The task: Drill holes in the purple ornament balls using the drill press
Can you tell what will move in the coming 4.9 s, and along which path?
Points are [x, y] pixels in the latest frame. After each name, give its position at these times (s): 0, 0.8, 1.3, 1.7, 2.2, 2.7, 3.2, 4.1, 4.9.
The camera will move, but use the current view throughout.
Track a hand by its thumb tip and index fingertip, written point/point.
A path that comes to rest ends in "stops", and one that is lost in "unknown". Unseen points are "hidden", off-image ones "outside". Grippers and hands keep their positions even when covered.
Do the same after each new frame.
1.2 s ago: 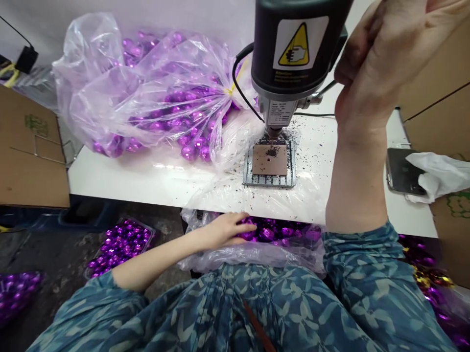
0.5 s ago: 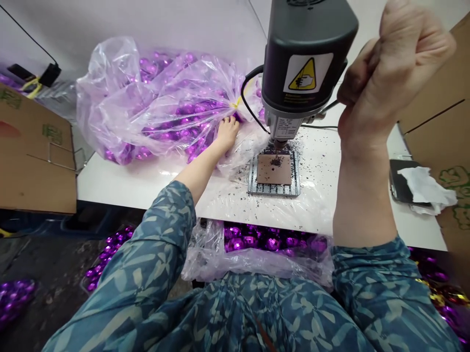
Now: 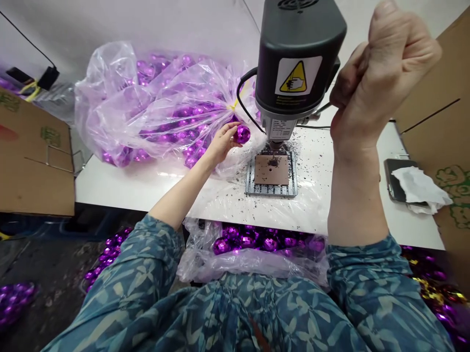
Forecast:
drill press feed lever: [324, 108] [324, 110] [324, 110] [320, 123] [319, 125] [322, 114] [324, 110] [324, 115] [322, 114]
purple ornament ball: [242, 134] [264, 164] [272, 165] [272, 165] [272, 165] [269, 167] hidden hidden hidden
purple ornament ball: hidden hidden hidden hidden hidden hidden hidden [255, 161] [251, 176]
left hand: [238, 127]/[243, 125] [266, 164]/[261, 157] [275, 172]/[270, 158] [275, 172]/[269, 158] [275, 172]/[269, 159] [274, 173]/[265, 162] [253, 186]/[261, 183] [251, 151]/[254, 151] [246, 164]/[254, 169]
right hand: [394, 2]/[374, 67] [389, 13]/[364, 63] [391, 17]/[364, 65] [370, 95]/[346, 134] [343, 129]/[340, 154] [376, 31]/[363, 87] [378, 10]/[375, 73] [386, 32]/[354, 85] [376, 33]/[361, 83]

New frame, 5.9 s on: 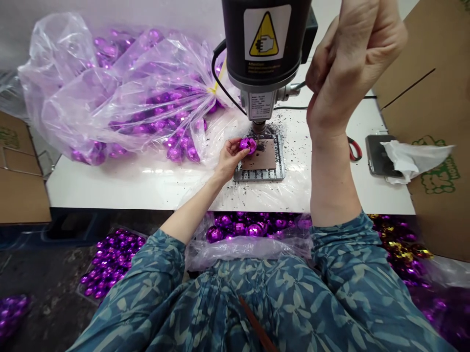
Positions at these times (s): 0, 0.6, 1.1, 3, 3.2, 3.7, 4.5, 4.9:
drill press feed lever: [302, 85] [302, 85] [299, 88] [305, 79] [305, 76] [304, 76] [304, 81] [303, 81]
purple ornament ball: [248, 147] [258, 148] [259, 150] [281, 232] hidden hidden hidden hidden
purple ornament ball: hidden hidden hidden hidden hidden [200, 114] [238, 153] [247, 149]
left hand: [250, 148]/[240, 140] [262, 156]/[254, 142] [262, 159]/[254, 143] [279, 239]/[289, 232] [225, 152]/[234, 150] [224, 125]/[221, 121] [233, 144]/[243, 147] [252, 156]/[245, 141]
right hand: outside/[330, 47] outside/[328, 35] [360, 10]/[328, 80] outside/[334, 28] outside/[345, 2] outside/[344, 15] outside/[356, 15] outside/[352, 23]

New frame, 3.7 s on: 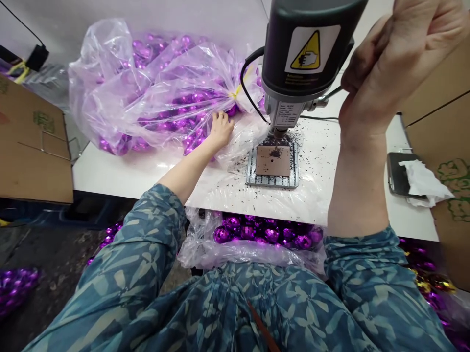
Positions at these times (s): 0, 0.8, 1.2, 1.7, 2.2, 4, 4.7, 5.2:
purple ornament ball: [220, 117] [254, 158] [263, 155] [269, 156] [274, 157] [286, 237] hidden hidden
purple ornament ball: hidden hidden hidden hidden hidden hidden [215, 124] [249, 138]
left hand: [241, 130]/[238, 125] [251, 149]/[259, 153] [267, 163]/[261, 147] [272, 166]/[267, 149] [277, 167]/[271, 149] [286, 251]/[296, 235] [235, 130]/[232, 130] [245, 131]/[249, 128]
right hand: outside/[384, 37] outside/[396, 39] outside/[391, 45] [422, 2]/[375, 53] [423, 13]/[372, 63] [405, 5]/[375, 56] outside/[389, 66] outside/[379, 66]

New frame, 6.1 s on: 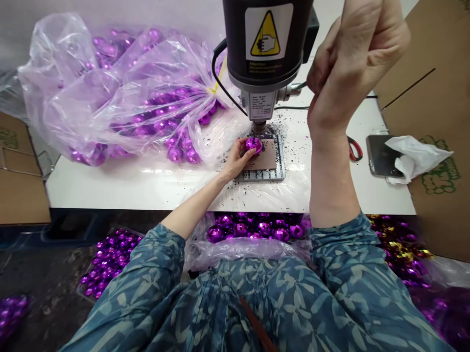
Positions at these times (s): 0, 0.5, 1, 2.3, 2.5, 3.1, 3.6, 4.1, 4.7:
drill press feed lever: [303, 85] [303, 86] [298, 94] hidden hidden [301, 83] [302, 85] stops
purple ornament ball: [253, 146] [260, 149] [260, 150] [266, 230] hidden hidden hidden hidden hidden
purple ornament ball: hidden hidden hidden hidden hidden [204, 109] [233, 138] [251, 144] [259, 149]
left hand: [256, 150]/[251, 140] [264, 159]/[256, 144] [265, 159]/[256, 144] [271, 252]/[275, 228] [263, 218]/[266, 208] [217, 122]/[216, 115] [224, 128]/[231, 127] [251, 148]/[248, 136] [264, 158]/[255, 141]
right hand: outside/[330, 42] outside/[329, 61] [341, 68]/[328, 111] unknown

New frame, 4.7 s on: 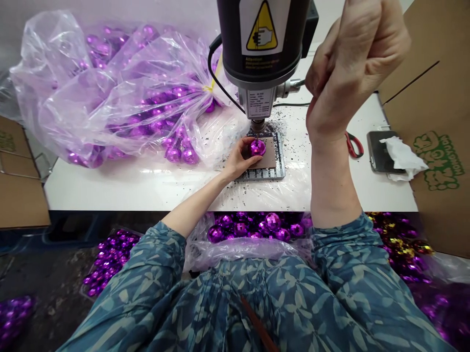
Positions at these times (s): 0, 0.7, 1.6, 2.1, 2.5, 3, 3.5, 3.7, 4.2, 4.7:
drill press feed lever: [301, 83] [297, 92] hidden hidden [301, 77] [302, 74] [300, 77] [300, 79] [302, 81] [302, 83]
purple ornament ball: [258, 148] [258, 148] [252, 174] hidden hidden hidden hidden hidden hidden hidden
purple ornament ball: hidden hidden hidden hidden hidden [210, 98] [219, 128] [236, 149] [252, 149] [259, 147]
left hand: [263, 157]/[254, 140] [264, 157]/[255, 142] [260, 186]/[250, 170] [235, 189]/[246, 189] [210, 122]/[215, 111] [220, 111]/[219, 98] [213, 119]/[217, 120] [235, 149]/[233, 138] [256, 156]/[251, 141] [263, 156]/[254, 142]
right hand: outside/[334, 58] [335, 72]/[330, 111] unknown

